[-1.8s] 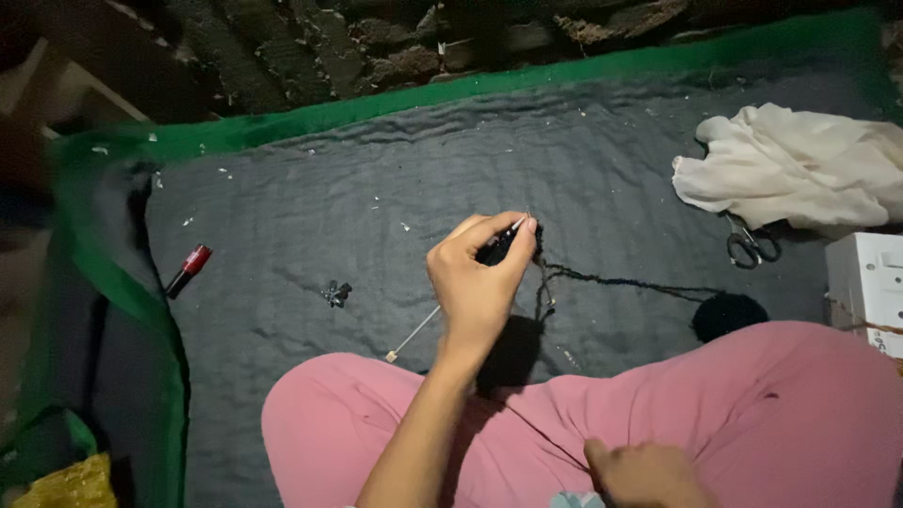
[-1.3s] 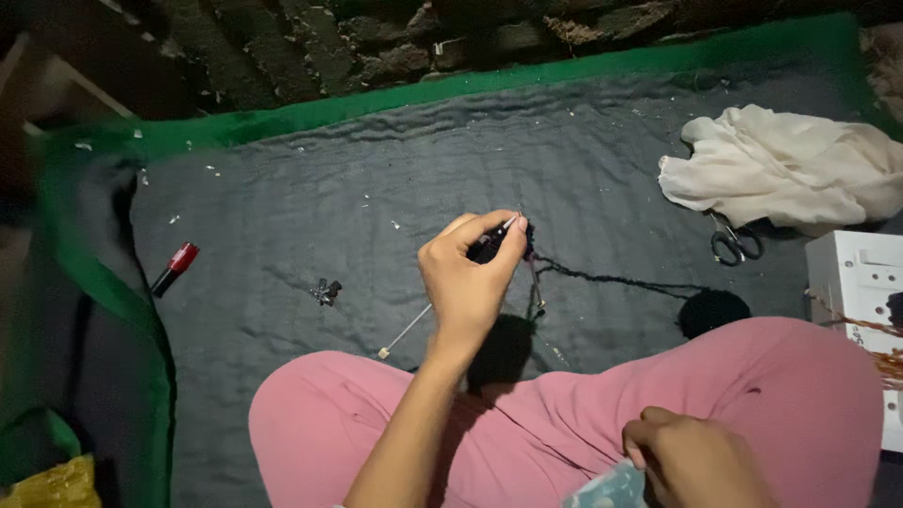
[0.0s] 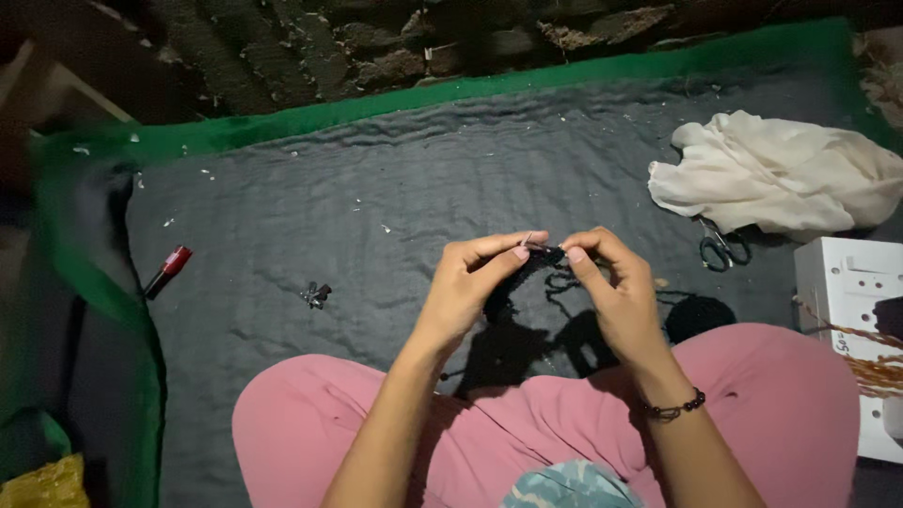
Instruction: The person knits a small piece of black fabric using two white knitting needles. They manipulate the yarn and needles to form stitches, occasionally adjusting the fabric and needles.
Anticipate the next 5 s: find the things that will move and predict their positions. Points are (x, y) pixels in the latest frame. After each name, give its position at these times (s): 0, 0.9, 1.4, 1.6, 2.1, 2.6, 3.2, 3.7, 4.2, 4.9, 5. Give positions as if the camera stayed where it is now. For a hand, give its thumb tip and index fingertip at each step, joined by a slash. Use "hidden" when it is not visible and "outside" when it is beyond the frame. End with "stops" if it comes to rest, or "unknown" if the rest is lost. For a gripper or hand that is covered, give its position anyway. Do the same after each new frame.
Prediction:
black knitted fabric: (519, 272) (540, 276) (545, 261) (539, 248) (532, 252) (565, 286) (520, 266) (539, 278) (552, 274) (538, 261) (542, 251)
white knitting needle: (473, 313) (415, 310) (434, 336) (430, 335) (429, 299) (563, 269) (426, 304) (542, 255) (423, 321) (434, 302) (442, 305)
white knitting needle: (621, 272) (724, 251) (592, 231) (559, 213) (518, 185) (587, 229) (670, 282) (689, 266) (742, 251) (557, 202) (518, 192)
left hand: (522, 252)/(540, 237) (534, 267)/(544, 253) (544, 268)/(549, 247) (533, 258)/(536, 240) (539, 263)/(540, 245) (548, 285)/(561, 269) (548, 256)/(529, 254) (534, 266)/(544, 256) (539, 265)/(541, 261) (546, 267)/(544, 252) (545, 272)/(544, 256)
right hand: (572, 252)/(566, 255) (591, 256)/(594, 262) (593, 246)/(602, 244) (577, 254)/(548, 260) (582, 260)/(575, 288) (591, 266)/(596, 303) (570, 253)/(567, 276) (592, 262)/(605, 285) (600, 250)/(624, 282) (587, 259)/(592, 274) (552, 286)/(562, 291)

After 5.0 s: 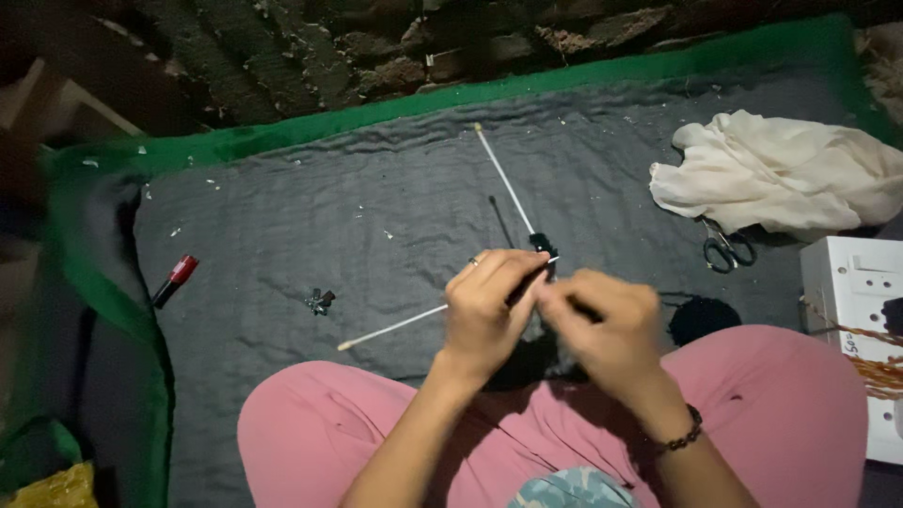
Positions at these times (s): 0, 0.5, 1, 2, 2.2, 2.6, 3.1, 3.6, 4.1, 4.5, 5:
black knitted fabric: (538, 254) (542, 295) (536, 267) (549, 285) (557, 296) (529, 262) (539, 306) (534, 258) (540, 287) (539, 284) (551, 276)
white knitting needle: (437, 309) (554, 270) (426, 333) (417, 324) (429, 322) (437, 311) (549, 281) (424, 327) (397, 347) (399, 345) (429, 335)
white knitting needle: (512, 195) (596, 253) (683, 313) (737, 281) (709, 283) (517, 213) (601, 262) (689, 313) (719, 299) (745, 287) hidden
left hand: (541, 275)/(539, 259) (533, 279)/(550, 274) (537, 260)/(525, 255) (535, 279)/(540, 268) (554, 296)/(560, 277) (541, 266)/(537, 250) (535, 287)/(550, 282) (523, 252)/(513, 240) (533, 278)/(538, 269) (528, 272)/(536, 264) (547, 276)/(547, 259)
right hand: (548, 289)/(558, 293) (580, 270)/(582, 298) (571, 258)/(575, 277) (590, 264)/(628, 289) (583, 268)/(612, 294) (555, 294)/(560, 293) (579, 286)/(583, 314) (576, 259)/(582, 280) (596, 267)/(614, 293) (601, 258)/(636, 286) (611, 246)/(612, 270)

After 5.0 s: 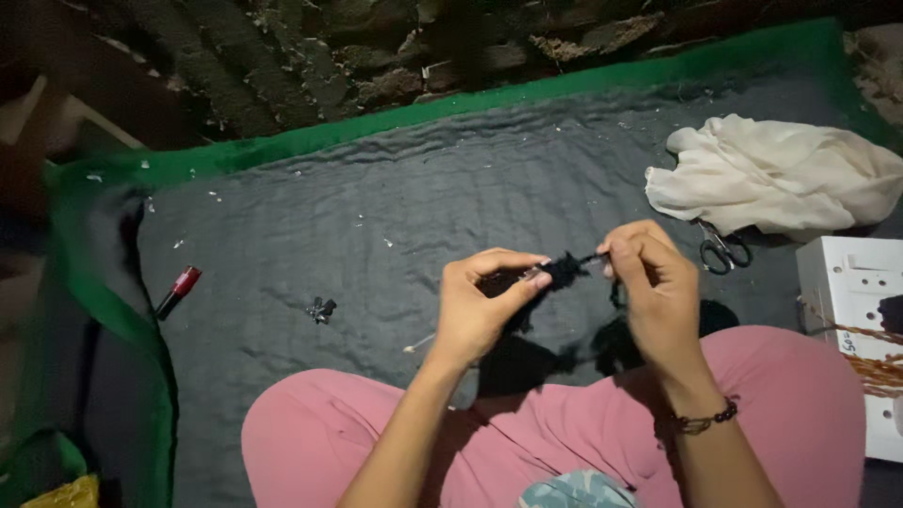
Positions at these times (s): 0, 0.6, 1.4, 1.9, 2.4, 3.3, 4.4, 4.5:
black knitted fabric: (547, 278) (534, 300) (543, 276) (533, 285) (546, 296) (551, 297) (547, 288) (543, 285)
white knitting needle: (427, 339) (551, 270) (431, 313) (529, 263) (416, 328) (422, 341) (406, 334) (402, 356)
white knitting needle: hidden hidden (674, 322) (699, 290) (716, 276) hidden hidden hidden
left hand: (543, 279)/(543, 261) (525, 275)/(547, 277) (542, 262)/(533, 260) (520, 274)/(530, 263) (535, 288)/(538, 278) (553, 290)/(558, 271) (544, 272)/(548, 266) (531, 271)/(536, 267)
right hand: (606, 248)/(608, 271) (582, 274)/(578, 294) (574, 257)/(577, 286) (589, 264)/(603, 283) (584, 267)/(617, 290) (594, 261)/(602, 282) (582, 265)/(598, 289) (590, 263)/(607, 287)

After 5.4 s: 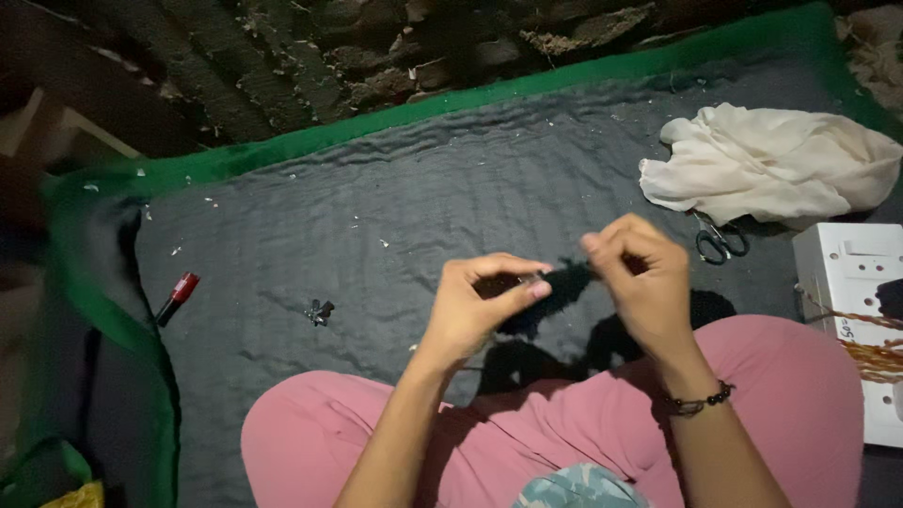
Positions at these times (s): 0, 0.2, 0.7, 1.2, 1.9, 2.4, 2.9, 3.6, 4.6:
black knitted fabric: (550, 294) (538, 262) (538, 249) (548, 303) (535, 268) (526, 282) (518, 282) (498, 216) (496, 224)
white knitting needle: (418, 346) (420, 313) (422, 318) (408, 347) (420, 328) (520, 256) (376, 341) (394, 302) (476, 205)
white knitting needle: hidden (576, 228) (544, 206) (545, 358) (673, 297) (712, 267) (733, 274) (500, 178) (662, 260)
left hand: (544, 288)/(547, 272) (527, 272)/(522, 257) (530, 274)/(522, 262) (537, 301)/(541, 282) (527, 266)/(522, 259) (513, 272)/(520, 261) (512, 264)/(513, 259) (493, 227)/(488, 216) (477, 212)/(469, 209)
right hand: (586, 243)/(604, 271) (584, 252)/(593, 269) (580, 266)/(579, 268) (580, 268)/(585, 290) (568, 251)/(572, 278) (587, 251)/(605, 274) (575, 263)/(617, 280) (545, 214)/(557, 235) (543, 217)/(554, 238)

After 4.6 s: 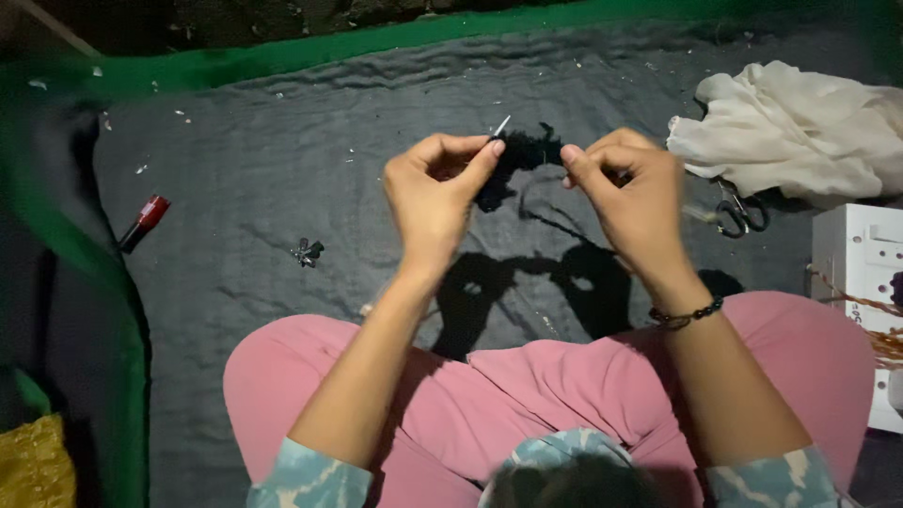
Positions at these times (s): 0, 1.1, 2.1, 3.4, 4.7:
black knitted fabric: (515, 158) (531, 202) (520, 164) (524, 186) (485, 176)
white knitting needle: (495, 134) (515, 183) (404, 251) (404, 249) (456, 140)
white knitting needle: (691, 212) (761, 179) hidden (678, 217) (562, 194)
left hand: (496, 142)/(487, 139) (503, 185)/(512, 177) (514, 154)/(513, 137) (514, 158)/(502, 177) (470, 161)/(478, 148)
right hand: (568, 154)/(576, 180) (600, 162)/(639, 186) (534, 194)/(555, 206) (562, 162)/(572, 194) (691, 109)/(673, 156)

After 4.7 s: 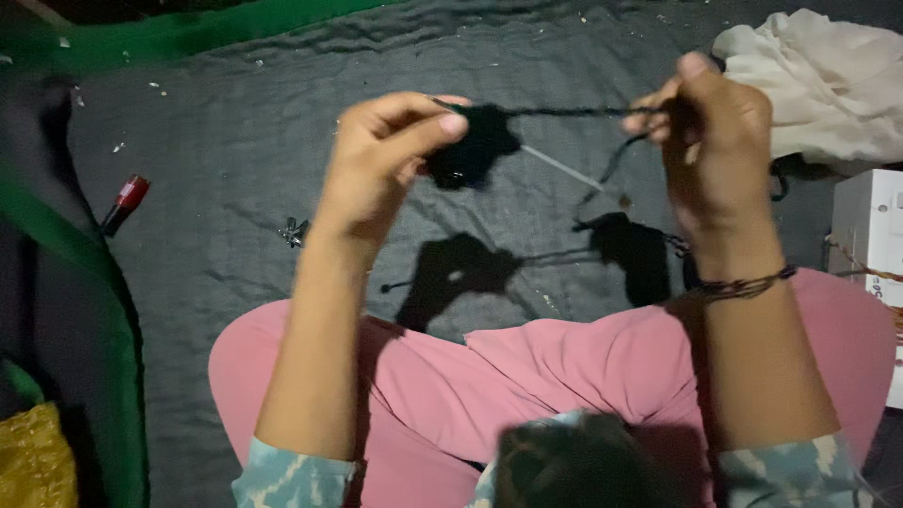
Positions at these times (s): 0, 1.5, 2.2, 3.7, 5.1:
black knitted fabric: (470, 144) (511, 164) (515, 147) (535, 175) (517, 188)
white knitting needle: (437, 104) (368, 234) (380, 249) (368, 235) (324, 292)
white knitting needle: (553, 162) hidden (700, 198) (738, 149) hidden
left hand: (453, 127)/(462, 113) (509, 170)/(514, 149) (490, 131)/(479, 116) (504, 161)/(507, 151) (493, 174)/(501, 165)
right hand: (694, 62)/(674, 117) (551, 152)/(561, 179) (551, 135)/(561, 158) (583, 143)/(612, 171) (559, 166)/(569, 187)

